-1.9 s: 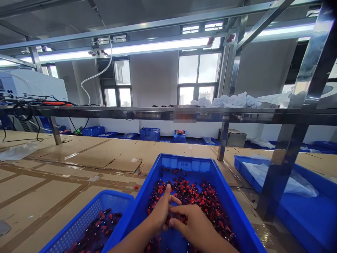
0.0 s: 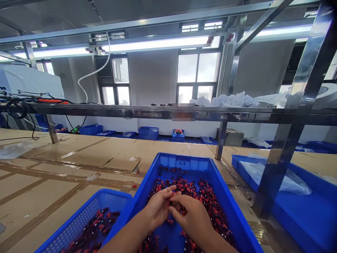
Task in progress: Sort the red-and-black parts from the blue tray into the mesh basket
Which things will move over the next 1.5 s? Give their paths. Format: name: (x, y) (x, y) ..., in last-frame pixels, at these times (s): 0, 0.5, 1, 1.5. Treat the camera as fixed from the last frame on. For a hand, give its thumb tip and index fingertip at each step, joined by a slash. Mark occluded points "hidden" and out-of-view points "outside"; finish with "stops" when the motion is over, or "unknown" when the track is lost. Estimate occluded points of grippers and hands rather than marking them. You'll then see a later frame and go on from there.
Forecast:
handful of red-and-black parts: (172, 207) (172, 205) (180, 194) (176, 194)
left hand: (174, 193)/(175, 187) (170, 184)/(171, 200) (177, 191)/(178, 188) (175, 194)/(177, 191)
right hand: (175, 209)/(170, 203) (178, 205)/(175, 202) (185, 198)/(183, 195) (185, 197)/(184, 198)

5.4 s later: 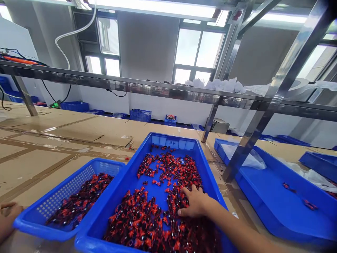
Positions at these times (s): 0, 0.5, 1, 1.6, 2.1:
blue mesh basket: (78, 197) (78, 197) (78, 197) (87, 185) (92, 180)
handful of red-and-black parts: hidden hidden (180, 195) (180, 171) (180, 170)
right hand: (180, 217)/(183, 189) outside/(179, 219) (173, 201)/(170, 193) (174, 163)/(176, 162) (176, 159)/(176, 160)

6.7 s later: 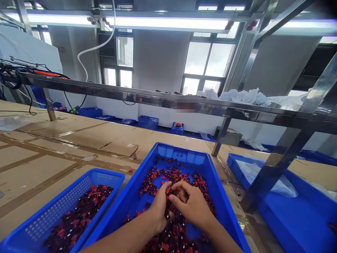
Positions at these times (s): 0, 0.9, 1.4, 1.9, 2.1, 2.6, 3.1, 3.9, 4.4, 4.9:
left hand: (173, 181)/(178, 193) (174, 183)/(179, 196) (175, 183)/(179, 196) (176, 186)/(178, 199) (176, 186)/(179, 196) (178, 185)/(182, 196) (179, 185)/(181, 200) (176, 186)/(179, 196) (177, 187)/(180, 194) (181, 181)/(183, 191)
right hand: (175, 193)/(175, 191) (182, 194)/(182, 190) (179, 188)/(177, 188) (178, 198)/(175, 196) (179, 196)/(177, 196) (191, 173)/(183, 176) (191, 174)/(185, 179) (174, 191)/(177, 191) (180, 185)/(184, 193) (194, 179)/(194, 186)

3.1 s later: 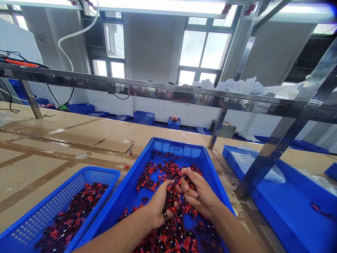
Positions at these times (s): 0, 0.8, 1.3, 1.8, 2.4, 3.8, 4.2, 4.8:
handful of red-and-black parts: (171, 198) (171, 199) (170, 197) (172, 195) (170, 193) (165, 192) stops
left hand: (175, 180)/(178, 193) (172, 180)/(175, 190) (173, 181)/(176, 188) (177, 175)/(179, 184) (171, 168)/(176, 183) (165, 168)/(172, 181) (167, 170)/(174, 185) (168, 171)/(172, 184)
right hand: (187, 168)/(181, 173) (170, 186)/(173, 185) (176, 180)/(180, 187) (190, 173)/(190, 179) (175, 181)/(170, 178) (172, 190)/(164, 189) (173, 192)/(168, 182) (171, 189)/(166, 187)

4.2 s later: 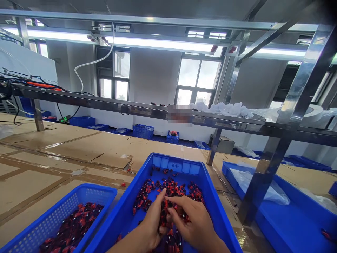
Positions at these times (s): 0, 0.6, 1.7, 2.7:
right hand: (172, 212)/(167, 201) (170, 209)/(165, 207) (190, 185)/(181, 189) (164, 223)/(165, 218)

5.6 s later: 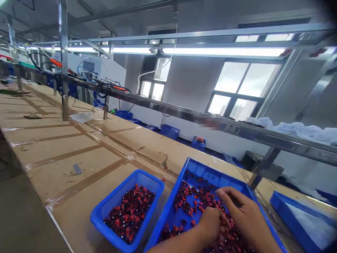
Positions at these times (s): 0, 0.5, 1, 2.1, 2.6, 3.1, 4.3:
handful of red-and-black parts: (223, 221) (215, 221) (230, 225) (233, 235) (236, 235) (229, 238) (239, 236)
right hand: (217, 194)/(214, 193) (227, 220)/(218, 211) (246, 216)/(242, 211) (245, 233)/(238, 224) (248, 238)/(250, 231) (268, 215)/(263, 230) (251, 230)/(244, 222)

